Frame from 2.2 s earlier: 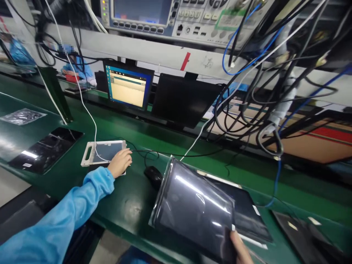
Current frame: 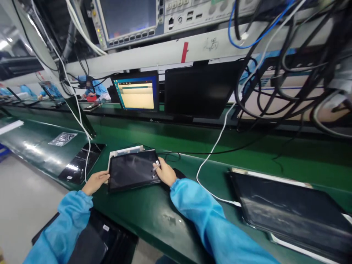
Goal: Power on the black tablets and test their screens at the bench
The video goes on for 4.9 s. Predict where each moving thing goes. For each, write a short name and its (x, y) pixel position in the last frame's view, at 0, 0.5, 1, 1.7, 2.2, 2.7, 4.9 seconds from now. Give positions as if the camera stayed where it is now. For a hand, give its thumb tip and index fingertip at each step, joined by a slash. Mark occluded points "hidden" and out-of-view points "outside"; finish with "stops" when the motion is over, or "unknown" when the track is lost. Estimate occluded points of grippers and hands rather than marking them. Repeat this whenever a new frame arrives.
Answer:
black tablet: (134, 170) (126, 166) (127, 166) (127, 166) (126, 166) (125, 165) (131, 164)
white charging cable: (81, 123) (85, 123) (83, 125) (84, 121) (82, 115) (82, 115) hidden
left hand: (113, 175)/(112, 173) (105, 168)/(106, 168) stops
right hand: (156, 165)/(158, 158) (145, 160)/(148, 154) stops

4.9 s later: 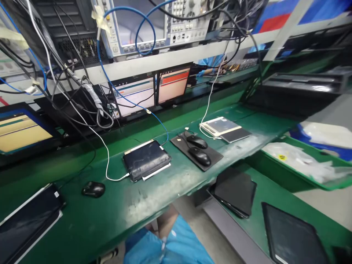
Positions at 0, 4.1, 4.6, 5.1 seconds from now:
white charging cable: (96, 133) (96, 133) (96, 133) (111, 141)
clear pen: hidden (200, 169) (175, 143) (174, 143)

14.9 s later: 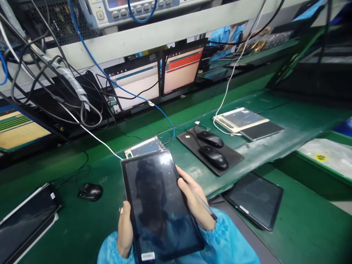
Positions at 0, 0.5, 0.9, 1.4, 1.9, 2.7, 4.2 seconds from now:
black tablet: (161, 207) (157, 206) (149, 200) (149, 217) (147, 218) (152, 212) (154, 211)
white charging cable: (93, 136) (93, 138) (91, 144) (106, 151) (96, 150) (101, 150) (106, 159)
clear pen: (200, 199) (191, 206) (179, 233) (198, 224) (164, 188) (187, 222) outside
left hand: (125, 199)/(136, 200) (124, 196)/(135, 197) (122, 193)/(132, 190) (144, 191)/(143, 205) (146, 185)/(147, 196) (144, 180)/(148, 193) (144, 179)/(150, 192)
right hand: (179, 178)/(174, 166) (176, 178)/(174, 162) (169, 211)/(158, 204) (186, 204)/(176, 193) (157, 198)/(148, 189) (176, 229)/(165, 219) outside/(178, 258)

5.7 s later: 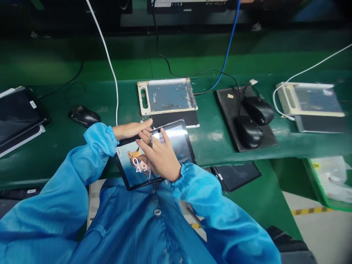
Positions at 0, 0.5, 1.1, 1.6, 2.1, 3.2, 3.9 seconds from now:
white charging cable: (110, 62) (110, 69) (105, 61) (103, 61) (103, 64) (102, 59) (102, 58)
clear pen: (151, 150) (199, 222) (168, 181) (185, 204) (178, 201) (175, 181) (190, 193)
right hand: (141, 154)/(136, 144) (183, 212)/(173, 206) (157, 179)/(152, 168) (174, 192)/(169, 187) (169, 189)/(163, 187) (165, 171)/(161, 163) (179, 181)/(171, 169)

